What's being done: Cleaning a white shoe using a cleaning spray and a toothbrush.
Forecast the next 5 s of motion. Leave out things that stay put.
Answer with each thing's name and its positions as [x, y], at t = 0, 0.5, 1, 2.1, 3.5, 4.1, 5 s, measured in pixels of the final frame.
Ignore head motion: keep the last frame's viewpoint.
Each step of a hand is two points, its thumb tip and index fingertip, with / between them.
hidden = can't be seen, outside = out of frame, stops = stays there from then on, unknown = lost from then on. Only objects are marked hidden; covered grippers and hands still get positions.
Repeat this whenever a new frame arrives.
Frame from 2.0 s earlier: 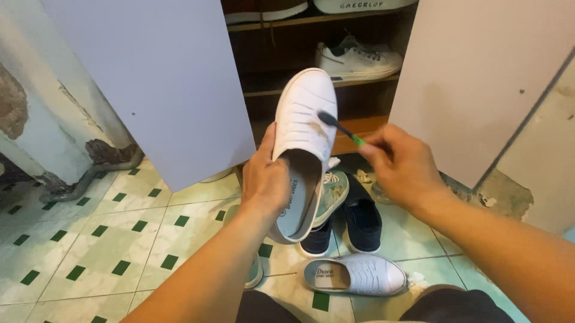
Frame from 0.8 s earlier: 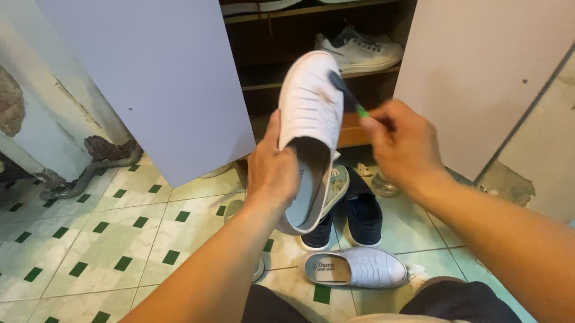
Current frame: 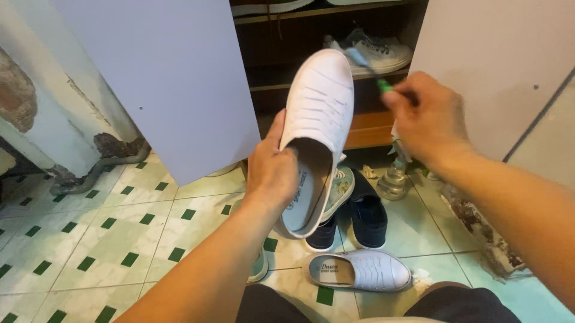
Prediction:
white slip-on shoe with red and black stripes: [314, 142] [320, 150] [314, 151] [296, 156] [284, 161] [283, 175] [295, 166]
green and black toothbrush: [382, 83] [375, 87] [363, 126] [354, 102] [342, 133] [357, 136] [347, 115]
left hand: [287, 148]/[284, 108] [287, 160]/[289, 114] [283, 147]/[304, 148] [268, 141]/[291, 137] [252, 172]/[267, 169] [261, 153]/[278, 151] [273, 150]/[292, 151]
right hand: [392, 96]/[400, 99] [379, 99]/[387, 96] [375, 129]/[377, 135] [362, 121]/[364, 126] [357, 118]/[360, 124] [367, 126]/[372, 132] [351, 135]/[358, 141]

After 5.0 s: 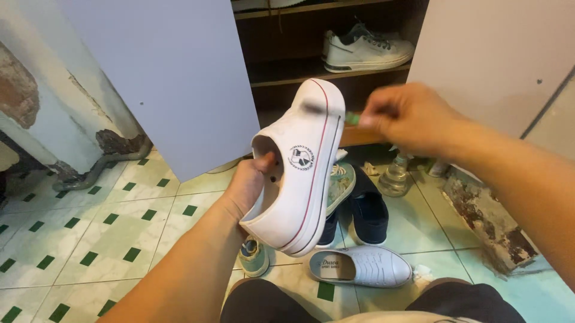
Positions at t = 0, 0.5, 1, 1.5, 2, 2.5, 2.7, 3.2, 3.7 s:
white slip-on shoe with red and black stripes: [296, 169] [304, 165] [306, 168] [305, 162] [310, 163] [295, 151] [279, 148] [275, 146] [298, 170]
green and black toothbrush: [350, 118] [358, 113] [354, 143] [371, 113] [372, 106] [350, 149] [348, 183] [344, 182] [327, 147]
left hand: [274, 153]/[293, 154] [282, 154]/[301, 153] [279, 151]/[304, 157] [278, 148]/[301, 152] [270, 143]/[297, 148] [261, 140]/[287, 139] [256, 140]/[284, 137] [247, 138]/[277, 131] [293, 149]/[317, 148]
right hand: [354, 138]/[361, 145] [375, 111]/[379, 117] [362, 144]/[372, 153] [379, 131]/[381, 138] [383, 111]/[385, 116] [364, 145]/[367, 154] [360, 192]/[362, 196] [353, 192]/[355, 197] [338, 152]/[328, 150]

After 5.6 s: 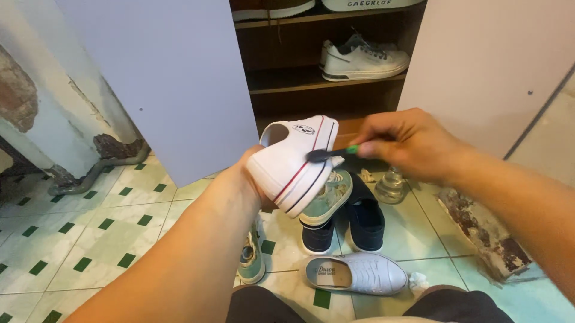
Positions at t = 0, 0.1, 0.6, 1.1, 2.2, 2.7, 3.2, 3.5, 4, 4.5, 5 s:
white slip-on shoe with red and black stripes: [295, 163] [295, 164] [301, 167] [304, 159] [310, 157] [305, 155] [300, 158] [294, 160] [295, 149] [291, 152] [286, 155]
green and black toothbrush: [351, 150] [334, 164] [350, 133] [332, 143] [354, 129] [362, 121] [331, 147] [335, 151] [361, 123] [370, 119] [373, 121]
left hand: [291, 149]/[317, 149] [291, 148]/[317, 148] [283, 146]/[307, 146] [262, 161]/[281, 161] [261, 163]/[279, 165] [289, 141]/[314, 142] [290, 139]/[317, 140] [289, 138]/[318, 139] [287, 134]/[315, 135] [284, 136]/[309, 136] [261, 149]/[282, 150]
right hand: [365, 151]/[360, 150] [347, 164]/[340, 159] [359, 134]/[357, 136] [342, 149]/[336, 142] [363, 135]/[360, 134] [370, 127]/[368, 127] [353, 142]/[347, 141] [357, 145]/[351, 143] [369, 132]/[364, 130] [373, 130]/[370, 130] [374, 132]/[374, 134]

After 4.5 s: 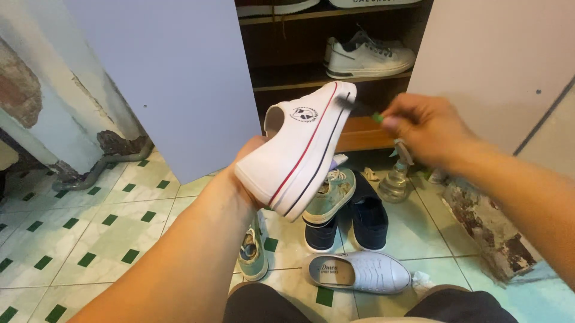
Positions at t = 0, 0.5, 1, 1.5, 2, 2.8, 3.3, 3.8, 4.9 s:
white slip-on shoe with red and black stripes: [297, 150] [292, 153] [299, 160] [309, 169] [340, 126] [322, 136] [332, 142] [344, 142] [367, 178]
green and black toothbrush: [377, 118] [380, 120] [368, 128] [379, 111] [383, 195] [386, 101] [373, 139] [412, 95] [452, 212]
left hand: [290, 133]/[315, 134] [267, 147]/[288, 147] unknown
right hand: [381, 129]/[377, 129] [381, 131]/[380, 133] [378, 133]/[375, 134] [386, 118]/[382, 128] [360, 134]/[366, 152] [390, 117]/[393, 126] [387, 133]/[393, 144] [416, 108]/[417, 118] [425, 209]/[437, 221]

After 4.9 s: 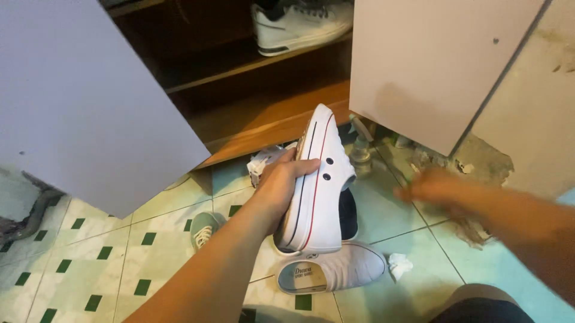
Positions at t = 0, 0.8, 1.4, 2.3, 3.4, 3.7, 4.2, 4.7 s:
white slip-on shoe with red and black stripes: [319, 184] [315, 183] [302, 165] [290, 161] [269, 167] [295, 183] [272, 183] [245, 187]
green and black toothbrush: [422, 187] [420, 259] [380, 111] [312, 135] [282, 179] [345, 42] [372, 42] [376, 117]
crumpled white wipe: [400, 266] [404, 274] [342, 136] [252, 218] [223, 242] [321, 87] [335, 83] [343, 148]
left hand: [315, 167]/[312, 150] [308, 168]/[306, 159] [291, 146]/[294, 140] [262, 127]/[296, 136] [247, 137]/[279, 150] [261, 151]/[296, 159] [231, 161]/[268, 166] [198, 164]/[257, 161]
right hand: [395, 189]/[409, 197] [407, 263]/[410, 264] [359, 117]/[347, 129] [294, 167]/[296, 155] [266, 191]/[272, 178] [333, 66]/[344, 70] [343, 58]/[348, 62] [347, 124]/[347, 136]

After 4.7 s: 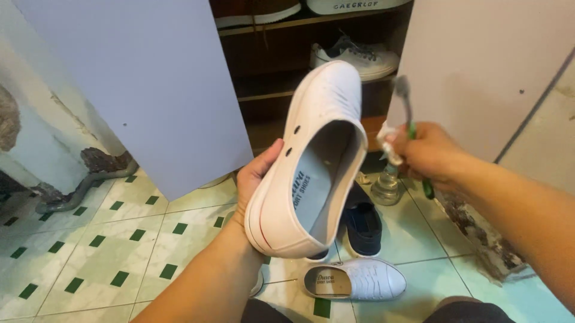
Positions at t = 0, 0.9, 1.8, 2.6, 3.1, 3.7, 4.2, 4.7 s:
white slip-on shoe with red and black stripes: [310, 161] [273, 138] [287, 144] [290, 133] [232, 172] [116, 222] outside outside
green and black toothbrush: [412, 133] [325, 155] [332, 139] hidden hidden hidden hidden [103, 295]
crumpled white wipe: [390, 143] [359, 177] [351, 159] [320, 80] [233, 82] [79, 132] outside outside
left hand: [280, 138]/[322, 143] [246, 129]/[265, 120] [268, 130]/[288, 129] [260, 110]/[294, 116] [205, 138]/[238, 155] [63, 182]/[122, 189] outside outside
right hand: [387, 136]/[386, 146] [353, 168]/[344, 172] [349, 153]/[347, 157] [325, 84]/[318, 83] [233, 89]/[239, 78] [75, 146]/[91, 133] outside unknown

